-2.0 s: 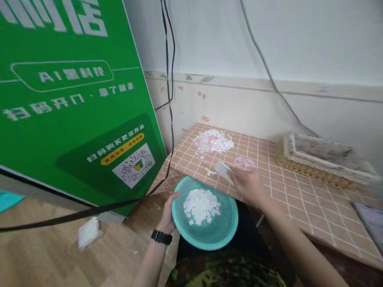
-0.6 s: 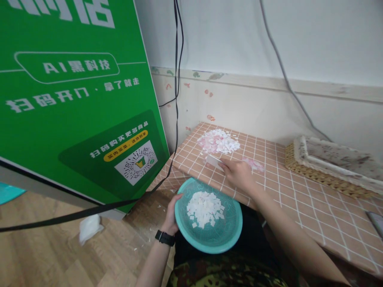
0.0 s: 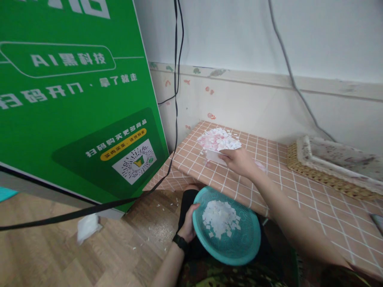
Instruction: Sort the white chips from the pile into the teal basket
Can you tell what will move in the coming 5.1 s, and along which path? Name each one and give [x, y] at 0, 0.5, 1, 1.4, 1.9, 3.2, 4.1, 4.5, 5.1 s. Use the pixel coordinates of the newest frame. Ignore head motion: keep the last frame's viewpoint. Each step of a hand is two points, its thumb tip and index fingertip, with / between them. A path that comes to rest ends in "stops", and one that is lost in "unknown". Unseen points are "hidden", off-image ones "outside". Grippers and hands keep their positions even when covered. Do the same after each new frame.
teal plastic basket: [226, 226] [226, 225] [226, 225] [225, 224] [220, 223] [203, 215] [209, 221] [214, 224] [222, 223]
white scraper card: [216, 158] [225, 158] [229, 158] [235, 158] [228, 165] [214, 159] [206, 167] [235, 165] [221, 156]
left hand: [199, 204]/[205, 207] [199, 204]/[204, 206] [199, 204]/[203, 206] [199, 204]/[204, 207] [194, 203]/[199, 204] [178, 195]/[183, 195] [185, 198]/[189, 198] [190, 201]/[194, 204] [196, 203]/[201, 205]
right hand: [222, 156]/[223, 159] [229, 154]/[228, 158] [235, 155]/[233, 157] [240, 153]/[239, 155] [237, 166]/[233, 165] [222, 161]/[218, 158] [209, 179]/[205, 174] [242, 175]/[237, 168] [229, 156]/[224, 156]

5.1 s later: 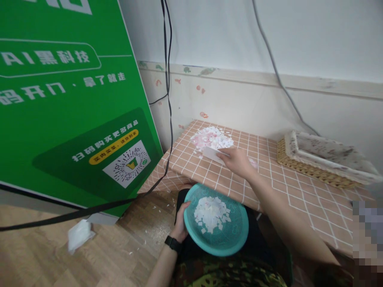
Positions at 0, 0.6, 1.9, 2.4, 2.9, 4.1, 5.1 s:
teal plastic basket: [216, 220] [215, 220] [202, 213] [202, 213] [202, 214] [199, 213] [200, 218]
white scraper card: [213, 155] [213, 151] [219, 164] [215, 180] [203, 151] [212, 162] [216, 164]
left hand: [190, 202]/[195, 205] [189, 202]/[195, 206] [176, 196]/[181, 196] [175, 194]/[181, 193] [175, 194]/[179, 194] [174, 195]/[178, 195] [174, 201]/[179, 202]
right hand: [221, 154]/[216, 154] [218, 148]/[216, 150] [229, 166]/[224, 164] [224, 184]/[216, 178] [209, 150]/[208, 151] [219, 162]/[213, 161] [228, 173]/[220, 165]

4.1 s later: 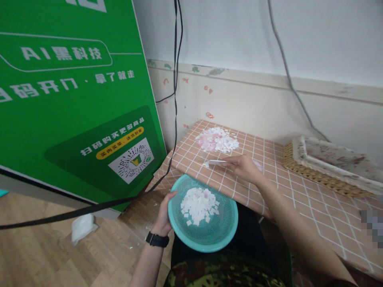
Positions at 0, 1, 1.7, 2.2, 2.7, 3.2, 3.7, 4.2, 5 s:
teal plastic basket: [203, 213] [203, 218] [224, 261] [227, 265] [228, 265] [226, 264] [227, 268] [228, 266] [232, 272]
white scraper card: [217, 163] [222, 165] [229, 174] stops
left hand: [178, 194]/[182, 194] [178, 200]/[183, 201] [190, 232]/[195, 234] [192, 233]/[199, 235] [193, 234]/[199, 237] [191, 232]/[197, 236] [191, 233]/[198, 236] [192, 234]/[197, 239] [192, 234]/[198, 239]
right hand: [225, 164]/[219, 162] [234, 175]/[226, 166] [223, 228]/[228, 227] [223, 226]/[229, 230] [230, 227]/[230, 230] [234, 222]/[233, 229] [248, 190]/[246, 191] [262, 165]/[259, 164] [229, 222]/[227, 224]

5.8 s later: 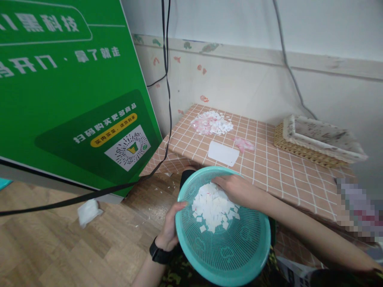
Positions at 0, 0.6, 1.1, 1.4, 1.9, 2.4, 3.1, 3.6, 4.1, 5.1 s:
teal plastic basket: [223, 226] [220, 223] [220, 220] [223, 218] [224, 219] [224, 219] [222, 219] [224, 218] [226, 219] [227, 221]
left hand: [187, 203]/[194, 205] [182, 200]/[191, 201] [182, 199]/[189, 201] [188, 198]/[195, 200] [189, 197]/[195, 198] [188, 197]/[195, 200] [186, 196]/[193, 197] [187, 195]/[195, 194] [189, 196]/[196, 198] [191, 197]/[199, 199]
right hand: [221, 186]/[216, 186] [235, 165]/[227, 161] [252, 145]/[251, 144] [227, 181]/[225, 186] [220, 185]/[222, 187] [223, 184]/[221, 188] [228, 174]/[227, 177] [226, 182]/[222, 186] [222, 189]/[222, 193] [219, 189]/[221, 193]

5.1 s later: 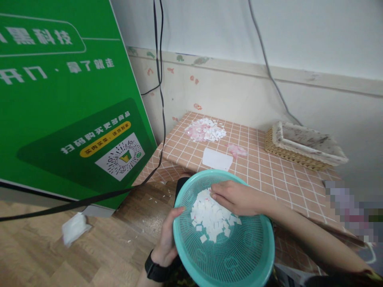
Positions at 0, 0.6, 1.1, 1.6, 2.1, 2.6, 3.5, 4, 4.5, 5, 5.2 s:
teal plastic basket: [223, 231] [219, 231] [208, 225] [204, 221] [195, 217] [199, 217] [213, 217] [213, 212] [212, 203] stops
white scraper card: [217, 159] [217, 159] [217, 159] [217, 159] [217, 159] [217, 159] [224, 152] [245, 143] [239, 138] [194, 133] [197, 138]
left hand: [185, 207]/[194, 209] [183, 209]/[189, 211] [177, 212]/[179, 214] [175, 212]/[177, 214] [167, 210]/[172, 210] [174, 211]/[176, 213] [187, 202]/[192, 206] [189, 194]/[194, 199] [187, 187]/[192, 188] [181, 191]/[184, 188] [180, 192]/[183, 189]
right hand: [214, 198]/[216, 202] [228, 175]/[225, 178] [243, 147]/[243, 151] [226, 150]/[219, 145] [237, 140]/[233, 140] [220, 168]/[223, 154] [235, 155]/[230, 153] [251, 142]/[249, 143] [246, 136]/[241, 136] [202, 134]/[198, 135] [206, 137]/[202, 141]

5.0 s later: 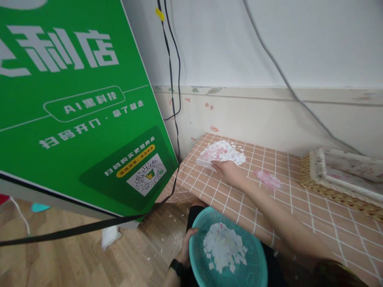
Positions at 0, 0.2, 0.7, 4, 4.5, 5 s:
white scraper card: [206, 164] [208, 171] [218, 175] [243, 188] [244, 193] [260, 205]
right hand: [215, 165]/[211, 164] [218, 170]/[215, 173] [225, 173]/[221, 174] [252, 187]/[250, 185] [253, 190]/[251, 189] [272, 203]/[266, 198]

